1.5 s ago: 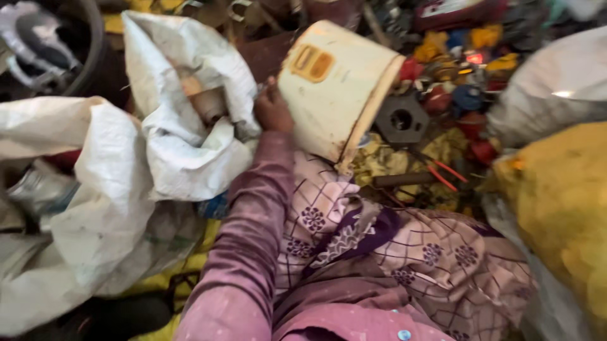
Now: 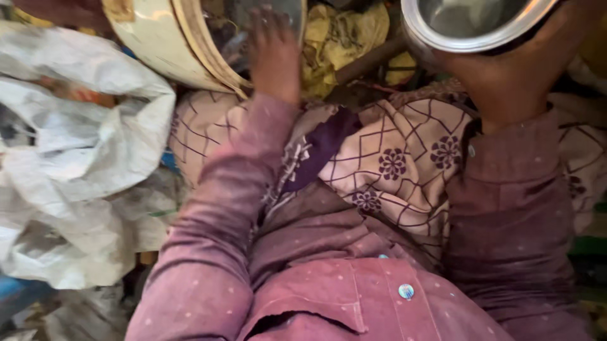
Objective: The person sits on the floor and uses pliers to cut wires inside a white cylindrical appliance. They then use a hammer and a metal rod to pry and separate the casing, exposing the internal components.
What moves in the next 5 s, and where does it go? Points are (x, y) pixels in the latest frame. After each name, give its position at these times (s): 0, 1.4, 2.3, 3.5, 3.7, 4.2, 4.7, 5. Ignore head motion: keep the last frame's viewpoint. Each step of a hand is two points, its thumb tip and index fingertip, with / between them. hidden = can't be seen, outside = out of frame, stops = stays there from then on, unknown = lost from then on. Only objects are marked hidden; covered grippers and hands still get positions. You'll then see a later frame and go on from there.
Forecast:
white cylindrical rice cooker: (204, 33) (257, 21) (247, 25) (255, 17) (254, 18) (258, 12) (252, 12) (246, 18)
small steel water pot: (476, 14) (468, 9) (465, 9) (453, 11) (458, 7) (455, 6) (447, 12) (450, 13)
round metal heating plate: (242, 47) (289, 52) (281, 40) (288, 44) stops
left hand: (284, 40)/(280, 10) (295, 94)/(306, 71) (302, 71)/(293, 47) (314, 83)/(309, 58) (333, 82)/(333, 66) (270, 45)/outside (269, 52)/(253, 7) (265, 43)/(250, 8)
right hand: (437, 54)/outside (425, 44)/outside (421, 46)/outside (415, 43)/outside (419, 41)/outside (415, 38)/outside (412, 46)/outside (414, 48)/outside

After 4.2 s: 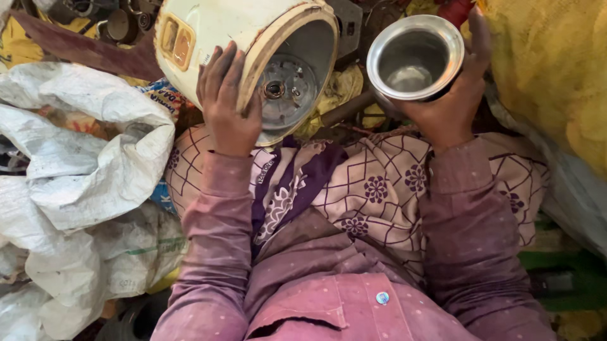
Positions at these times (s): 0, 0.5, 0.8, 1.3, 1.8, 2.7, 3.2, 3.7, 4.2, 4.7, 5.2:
white cylindrical rice cooker: (247, 59) (242, 59) (235, 63) (212, 78) (207, 77) (200, 74) (198, 74) (190, 51) (213, 31) (234, 15) (248, 15)
small steel water pot: (414, 62) (408, 66) (409, 66) (410, 66) (435, 52) (432, 55) (437, 51) (409, 16) hidden hidden hidden
left hand: (257, 86)/(241, 49) (256, 92)/(245, 55) (252, 85)/(241, 55) (258, 102)/(231, 71) (243, 98)/(228, 78) (244, 104)/(224, 79) (242, 105)/(225, 84) (234, 88)/(217, 68) (256, 64)/(228, 31) (269, 33)/outside (276, 25)/outside
right hand: (383, 85)/(479, 20) (381, 90)/(472, 23) (382, 92)/(475, 25) (397, 81)/(461, 16) (430, 59)/(496, 2) (422, 61)/(493, 2) (425, 57)/(494, 0) (397, 46)/outside unknown

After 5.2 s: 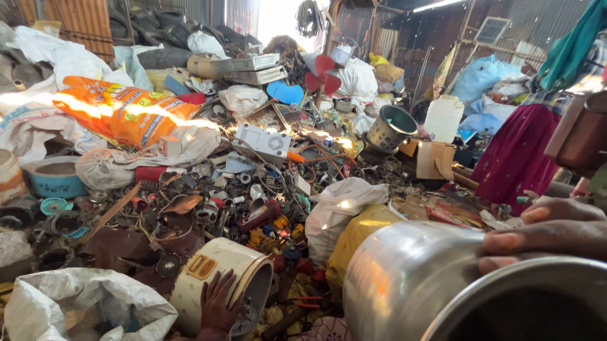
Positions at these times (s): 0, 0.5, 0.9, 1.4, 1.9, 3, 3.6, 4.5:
white cylindrical rice cooker: (223, 287) (217, 285) (213, 283) (212, 282) (209, 282) (252, 231) (250, 315) (239, 298)
small steel water pot: (465, 289) (475, 276) (491, 272) (499, 264) (499, 269) (483, 326) outside hidden
left hand: (241, 293)/(233, 274) (236, 289)/(228, 270) (232, 286)/(225, 267) (230, 285)/(223, 265) (230, 284)/(222, 265) (245, 289)/(236, 270) outside/(209, 338) (241, 283)/(235, 277)
right hand: (480, 263)/(483, 230) (480, 228)/(488, 191) (491, 210)/(505, 171) (475, 216)/(493, 177) (477, 217)/(500, 178) outside/(479, 314) outside outside

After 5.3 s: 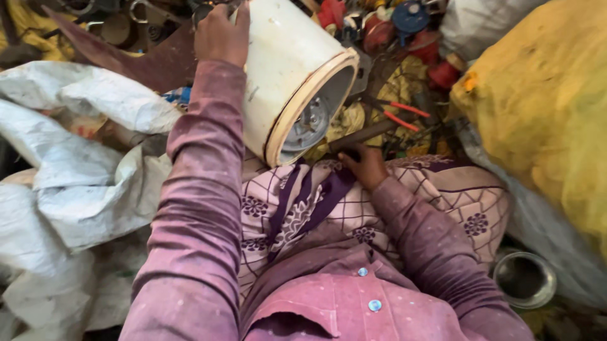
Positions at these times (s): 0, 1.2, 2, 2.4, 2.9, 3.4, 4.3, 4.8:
round metal heating plate: (307, 123) (310, 110) (310, 110) (310, 109) (311, 110) (309, 111) (321, 110) (315, 111)
left hand: (244, 4)/(230, 13) outside/(211, 14) outside/(207, 22) outside/(208, 19) outside/(208, 19) outside/(208, 21) outside/(226, 17) outside/(224, 16)
right hand: (340, 156)/(345, 146) (323, 132)/(320, 125) (320, 131)/(319, 127) (319, 131)/(319, 127) (320, 131)/(319, 126) (320, 132)/(324, 123) (315, 141)/(314, 105) (332, 128)/(331, 110)

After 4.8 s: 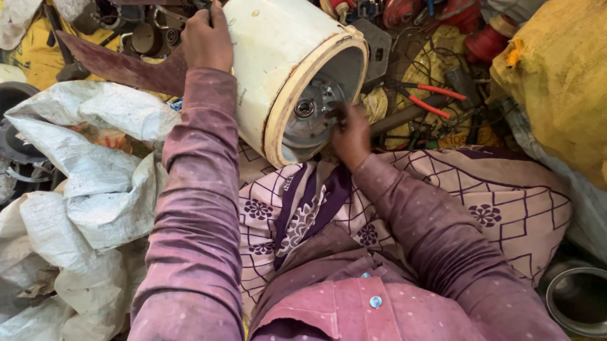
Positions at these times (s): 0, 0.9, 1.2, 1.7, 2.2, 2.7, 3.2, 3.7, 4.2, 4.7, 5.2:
white cylindrical rice cooker: (292, 76) (292, 71) (296, 73) (295, 72) (294, 75) (294, 77) (298, 77) (306, 77) (308, 76) (304, 77) (302, 77)
round metal heating plate: (311, 109) (321, 101) (331, 88) (325, 112) (337, 107) (340, 113) (351, 112) (357, 110) (354, 109) (361, 107) (346, 105)
left hand: (215, 0)/(219, 22) outside/(219, 22) outside/(222, 19) outside/(223, 21) (220, 1)/(220, 23) (219, 1)/(216, 31) outside/(223, 26) outside/(236, 17) outside/(234, 21) (229, 0)/(232, 27) (229, 2)/(230, 29)
right hand: (336, 124)/(333, 105) (319, 121)/(334, 101) (297, 160)/(311, 101) (329, 121)/(329, 121) (320, 125)/(331, 109) (310, 145)/(337, 111) (322, 146)/(335, 99) (319, 121)/(336, 112) (325, 118)/(341, 96) (345, 107)/(370, 78) (337, 109)/(355, 96)

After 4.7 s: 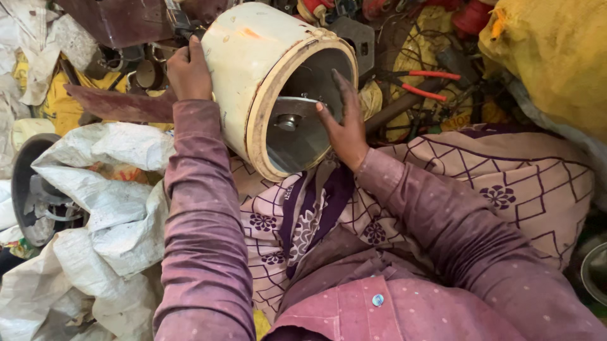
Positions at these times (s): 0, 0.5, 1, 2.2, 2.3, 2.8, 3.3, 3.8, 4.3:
white cylindrical rice cooker: (280, 89) (279, 90) (277, 88) (277, 90) (276, 91) (275, 92) (276, 93) (274, 90) (238, 47)
round metal heating plate: (294, 114) (295, 113) (294, 117) (293, 140) (292, 139) (281, 120) (285, 118) (313, 96) (313, 96)
left hand: (194, 36)/(203, 60) (194, 38)/(202, 61) (192, 38)/(202, 63) (186, 46)/(193, 68) (186, 46)/(192, 69) (186, 47)/(193, 71) (188, 48)/(193, 71) (184, 48)/(189, 69) (96, 6)/(105, 12)
right hand: (320, 109)/(337, 77) (316, 112)/(331, 96) (316, 104)/(332, 92) (303, 154)/(305, 131) (307, 143)/(312, 123) (323, 108)/(330, 101) (330, 108)/(331, 99) (323, 129)/(314, 135) (376, 73)/(381, 29)

